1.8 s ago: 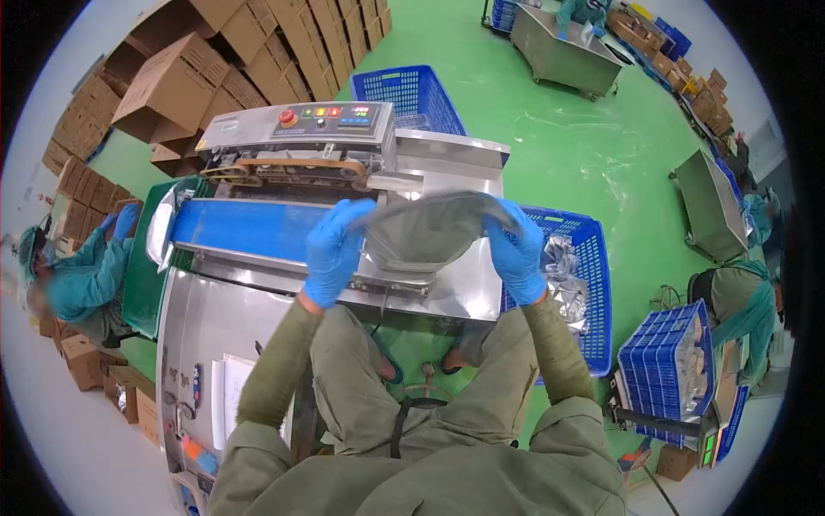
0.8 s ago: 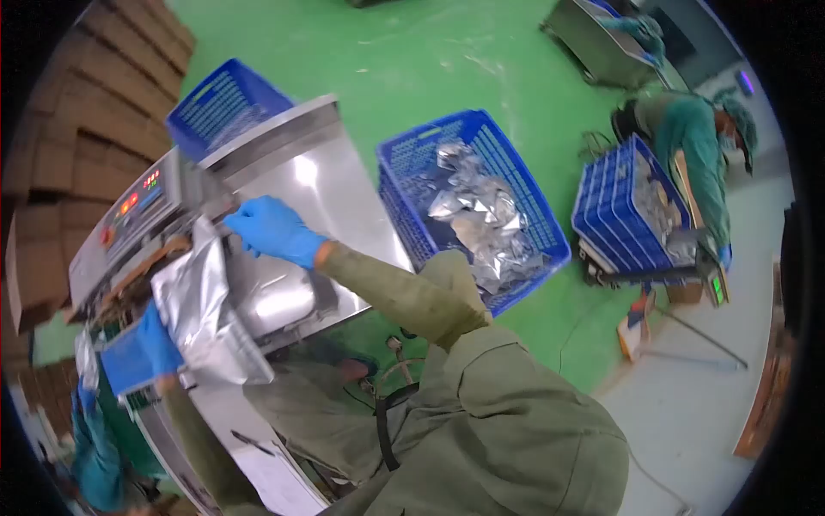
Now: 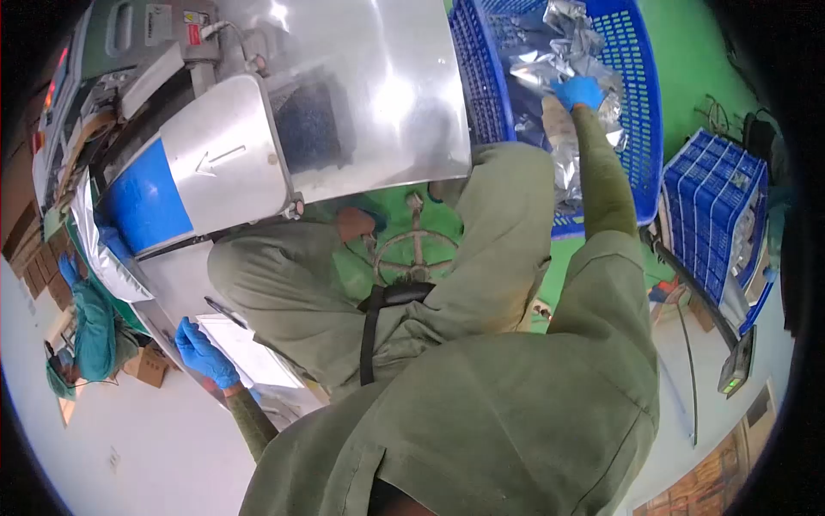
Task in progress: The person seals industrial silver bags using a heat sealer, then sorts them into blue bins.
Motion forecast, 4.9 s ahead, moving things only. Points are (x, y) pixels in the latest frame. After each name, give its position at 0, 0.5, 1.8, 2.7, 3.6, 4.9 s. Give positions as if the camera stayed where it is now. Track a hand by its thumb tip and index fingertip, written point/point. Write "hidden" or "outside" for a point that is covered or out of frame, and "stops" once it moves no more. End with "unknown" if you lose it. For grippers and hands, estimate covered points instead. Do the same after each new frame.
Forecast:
silver foil bag: (552, 80) (644, 22) outside (121, 223) (66, 372) (66, 372)
left hand: (188, 328)/(187, 321) (231, 303)/(221, 290) (70, 316)/(53, 311) (101, 194)/(112, 181) (275, 300)/(187, 262) (68, 300)/(78, 285)
right hand: (557, 81)/(568, 84) (616, 14)/(638, 22) (124, 272)/(66, 272) (164, 93)/(182, 90) unknown

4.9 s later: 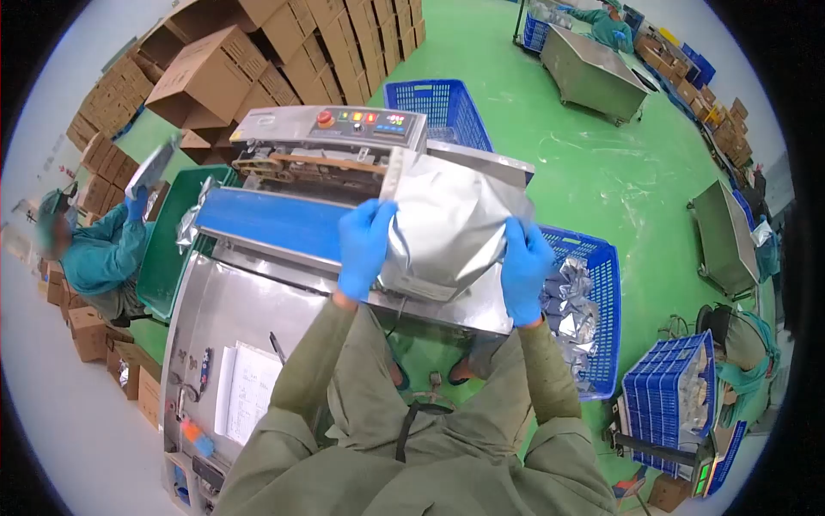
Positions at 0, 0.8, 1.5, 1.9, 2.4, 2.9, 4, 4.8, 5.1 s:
silver foil bag: (445, 226) (356, 233) (223, 211) (223, 211) (223, 211) (223, 211) hidden hidden hidden
silver foil bag: hidden hidden (558, 324) (522, 217) (430, 216) (427, 222) (384, 247) (422, 258) (410, 257)
left hand: (391, 209)/(394, 213) (300, 200)/(303, 197) (300, 318)/(294, 313) (498, 282)/(483, 236) (407, 247)/(410, 214) (390, 227)/(405, 211) (356, 189)/(352, 201) (391, 204)/(390, 214) (380, 199)/(379, 209)
right hand: (508, 224)/(503, 229) (435, 204)/(432, 215) (567, 307)/(568, 314) (521, 244)/(529, 245) (484, 220)/(493, 219) (496, 239)/(504, 235) (440, 192)/(439, 207) (488, 211)/(486, 229) (471, 204)/(473, 222)

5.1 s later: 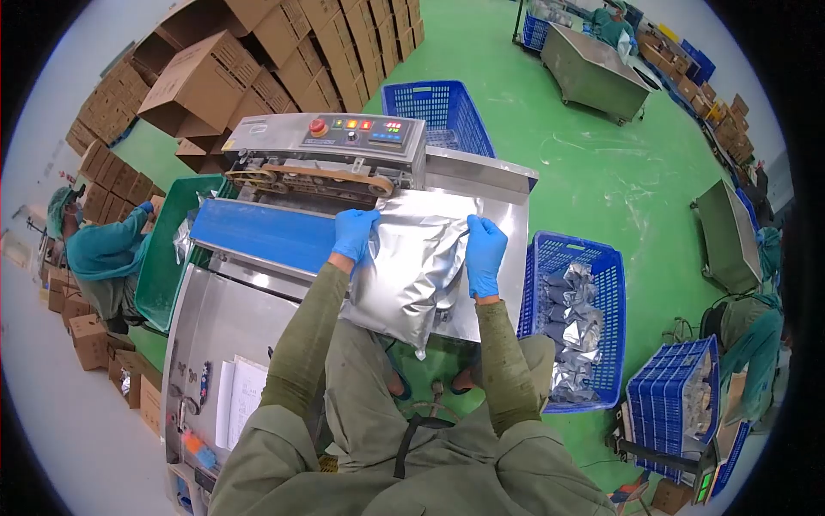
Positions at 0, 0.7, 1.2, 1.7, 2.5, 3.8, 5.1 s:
silver foil bag: (410, 267) (268, 235) (233, 226) (233, 226) (233, 226) hidden hidden
silver foil bag: hidden hidden (560, 363) (603, 347) (422, 255) (344, 244) (239, 268)
left hand: (377, 211)/(376, 221) (274, 233)/(280, 229) (280, 343)/(275, 337) (531, 312)/(520, 248) (362, 238)/(367, 217) (299, 210)/(301, 206) (505, 300)/(498, 251)
right hand: (472, 217)/(474, 236) (522, 265)/(517, 270) (551, 356)/(551, 362) (542, 311)/(559, 308) (489, 245)/(500, 241) (441, 218)/(441, 222) (577, 238)/(579, 233)

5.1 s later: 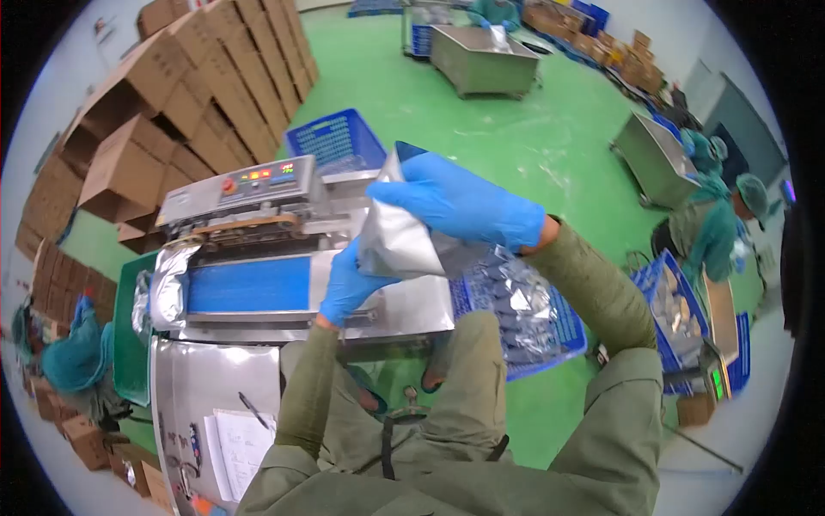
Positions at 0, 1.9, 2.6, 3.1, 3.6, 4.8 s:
silver foil bag: (406, 230) (242, 306) (152, 301) stops
silver foil bag: hidden (514, 225) (524, 211) (532, 198) (332, 238) (327, 276)
left hand: (401, 277)/(384, 239) (218, 281)/(222, 279) unknown
right hand: (394, 195)/(408, 193) (410, 208)/(411, 215) unknown

